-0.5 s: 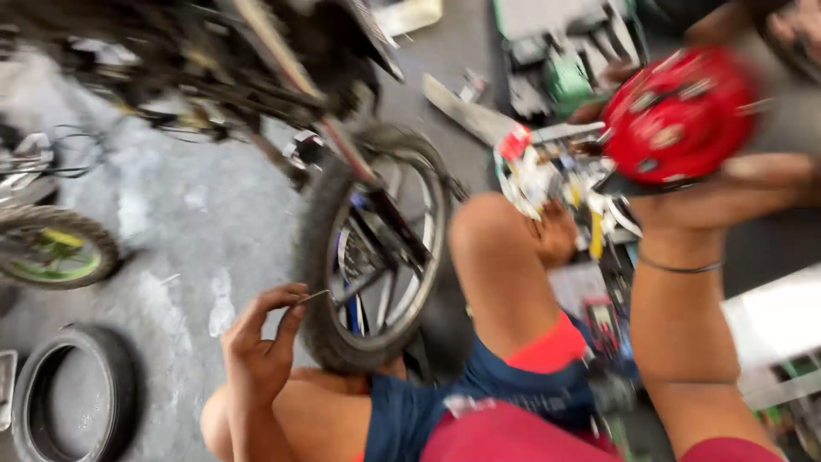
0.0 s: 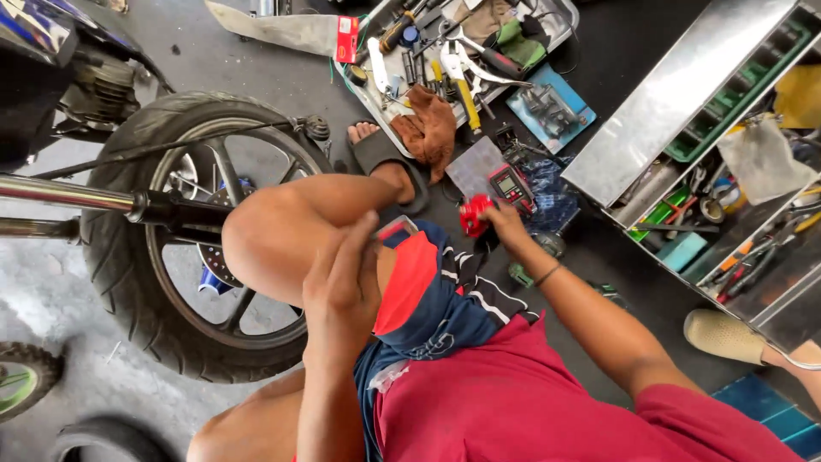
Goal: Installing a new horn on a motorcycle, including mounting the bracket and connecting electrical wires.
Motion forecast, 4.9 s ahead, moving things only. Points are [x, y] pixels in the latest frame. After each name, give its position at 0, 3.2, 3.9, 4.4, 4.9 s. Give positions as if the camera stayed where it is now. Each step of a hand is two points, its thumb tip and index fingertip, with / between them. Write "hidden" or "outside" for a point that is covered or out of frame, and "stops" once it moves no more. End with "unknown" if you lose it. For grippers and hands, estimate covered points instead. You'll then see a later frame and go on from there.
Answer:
red round motorcycle horn: [476, 214] hidden hidden hidden [353, 141]
left hand: [369, 238]/[376, 215] [225, 301]/[204, 304] unknown
right hand: [474, 216]/[475, 216] [547, 249]/[555, 230] [400, 250]/[410, 209] [430, 191]/[457, 166] [405, 199]/[417, 180]

